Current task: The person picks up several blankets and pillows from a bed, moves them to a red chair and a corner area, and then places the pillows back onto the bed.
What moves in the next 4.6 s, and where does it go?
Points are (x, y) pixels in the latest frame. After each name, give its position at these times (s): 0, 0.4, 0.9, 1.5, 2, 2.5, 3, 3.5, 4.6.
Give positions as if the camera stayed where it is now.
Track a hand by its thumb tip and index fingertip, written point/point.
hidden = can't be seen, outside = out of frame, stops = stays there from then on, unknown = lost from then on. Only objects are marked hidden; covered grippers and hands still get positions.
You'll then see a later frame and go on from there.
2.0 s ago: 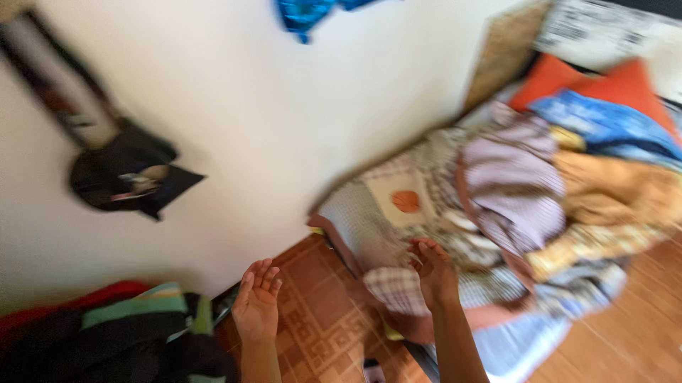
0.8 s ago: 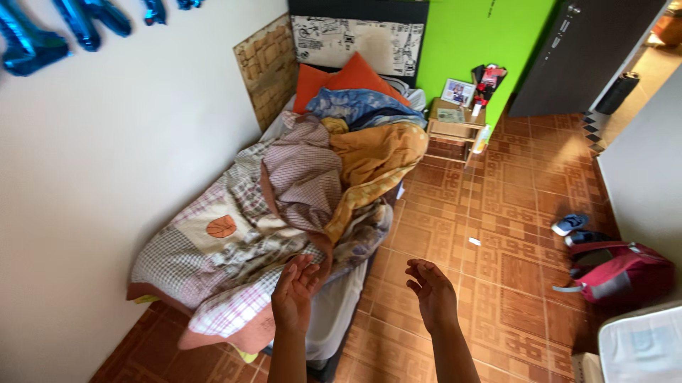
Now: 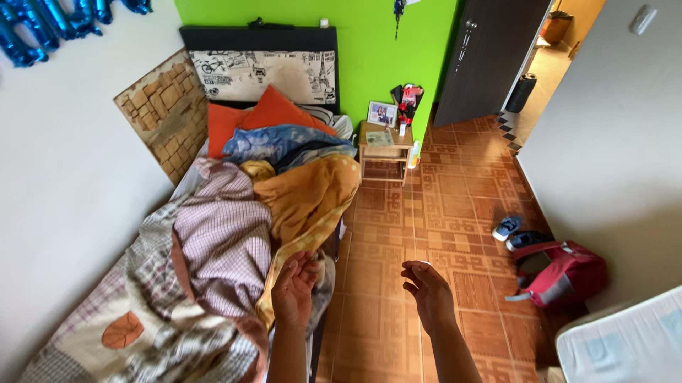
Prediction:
plaid patchwork quilt: (186, 282) (186, 282) (186, 282) (186, 282) (186, 282) (186, 282) (193, 269) (191, 264) (183, 227)
left hand: (291, 264)/(301, 252) (290, 205)/(297, 199) (280, 166)/(284, 160) (225, 175)/(227, 169) (192, 182)/(193, 177) (204, 218)/(205, 219) (244, 239)/(245, 238) (254, 230)/(258, 234) (207, 226)/(220, 231)
right hand: (418, 266)/(410, 266) (403, 208)/(396, 208) (376, 154)/(373, 154) (315, 133)/(310, 134) (270, 124)/(266, 125) (237, 159)/(234, 162) (245, 186)/(244, 192) (240, 204)/(245, 211) (211, 147)/(198, 152)

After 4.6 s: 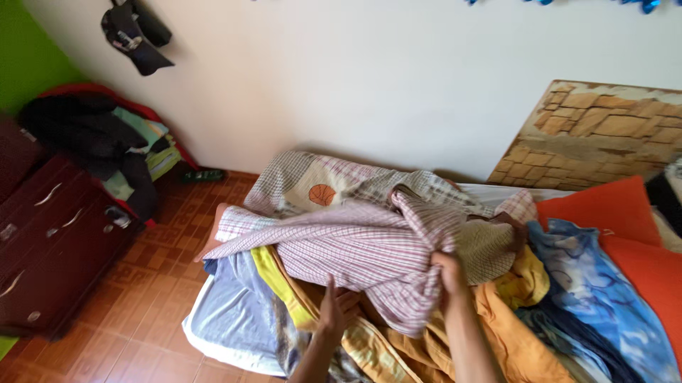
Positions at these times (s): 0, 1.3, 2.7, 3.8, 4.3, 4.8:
plaid patchwork quilt: (357, 239) (378, 253) (408, 288) (379, 280) (375, 242) (300, 230)
left hand: (328, 277)/(345, 285) (343, 286)/(346, 282) (395, 254)/(394, 252) (328, 276)/(326, 263) (303, 243)/(296, 233) (216, 269)/(198, 257)
right hand: (432, 260)/(428, 240) (448, 284)/(432, 294) outside/(523, 342) (474, 242)/(463, 239) (455, 212)/(455, 208) (361, 187)/(350, 168)

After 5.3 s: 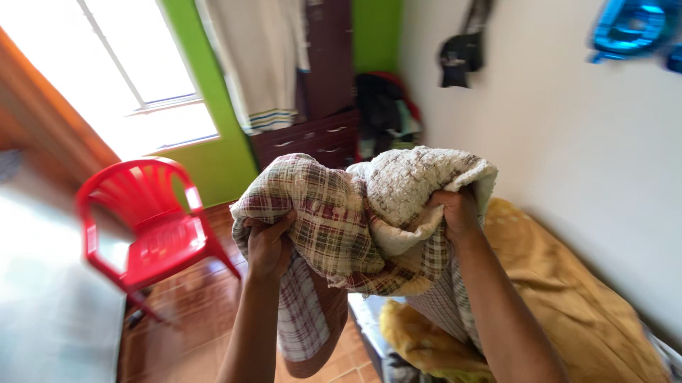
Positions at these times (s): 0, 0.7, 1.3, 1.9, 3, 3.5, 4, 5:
plaid patchwork quilt: (357, 223) (166, 236) (126, 215) (73, 183) (25, 165) (45, 165) (78, 176) (118, 219)
left hand: (290, 213)/(284, 194) (59, 254)/(44, 239) outside outside outside outside (1, 173)/(1, 169) (21, 219)/(39, 226)
right hand: (432, 199)/(429, 174) (236, 184)/(231, 175) (194, 159)/(191, 157) (138, 134)/(136, 127) (82, 126)/(80, 122) (85, 127)/(82, 123) (108, 143)/(107, 142) (143, 163)/(150, 172)

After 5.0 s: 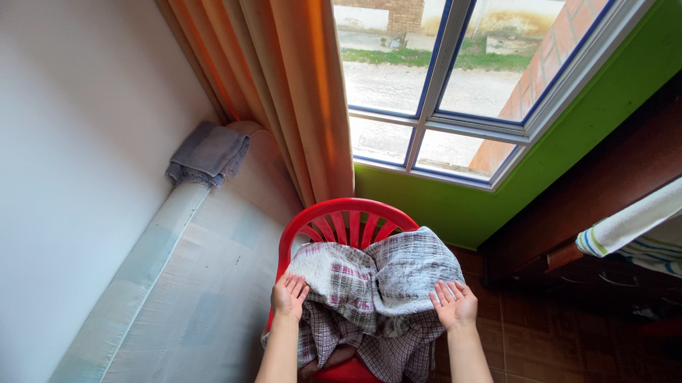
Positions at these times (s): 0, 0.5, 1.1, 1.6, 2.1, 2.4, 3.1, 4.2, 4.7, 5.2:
left hand: (285, 270)/(292, 271) (258, 317)/(270, 299) outside/(309, 367) outside unknown
right hand: (458, 283)/(448, 280) (465, 323)/(450, 299) outside outside unknown

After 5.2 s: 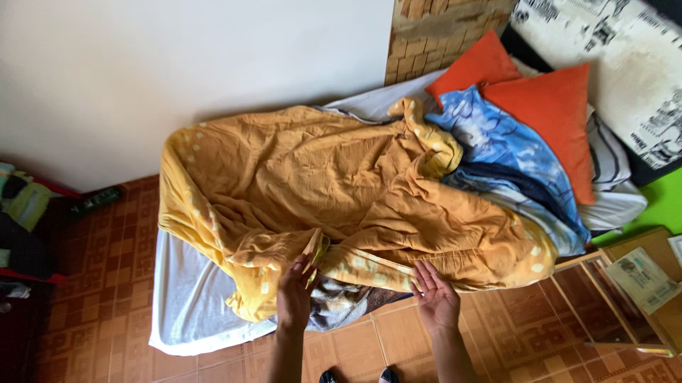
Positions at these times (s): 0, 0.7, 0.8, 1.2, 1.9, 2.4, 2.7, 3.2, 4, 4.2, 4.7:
yellow-orange blanket: (336, 202) (336, 202) (336, 202) (337, 196) (349, 201) (350, 212) (346, 209) (321, 189) (327, 175) (331, 187) (341, 197)
left hand: (295, 267)/(304, 254) (345, 267)/(337, 263) (345, 263)/(339, 263) (369, 270)/(374, 280) (334, 235)/(341, 256) (351, 236)/(359, 230) (351, 273)/(359, 259) (271, 212)/(277, 223) (278, 158)/(280, 166) (288, 160)/(289, 160) (264, 167)/(275, 154)
right hand: (439, 275)/(428, 261) (410, 268)/(400, 264) (406, 272)/(398, 270) (400, 246)/(384, 260) (455, 247)/(439, 247) (446, 266)/(442, 259) (403, 228)/(398, 233) (391, 160)/(394, 157) (446, 137)/(423, 126) (420, 140)/(417, 130) (384, 152)/(370, 179)

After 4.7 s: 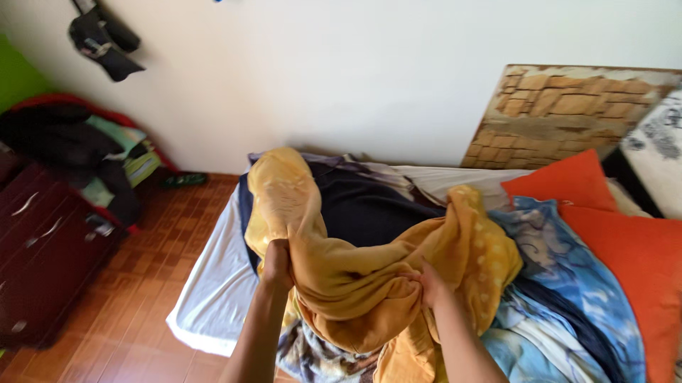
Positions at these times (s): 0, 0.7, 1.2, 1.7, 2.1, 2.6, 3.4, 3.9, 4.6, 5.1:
yellow-orange blanket: (362, 282) (318, 264) (258, 253) (138, 320) outside outside outside outside hidden hidden
left hand: (295, 241)/(309, 231) (219, 261)/(225, 252) (133, 290)/(129, 271) outside outside outside unknown
right hand: (419, 254)/(397, 275) (366, 204)/(363, 208) (282, 197)/(276, 190) (138, 246)/(122, 236) outside outside outside unknown

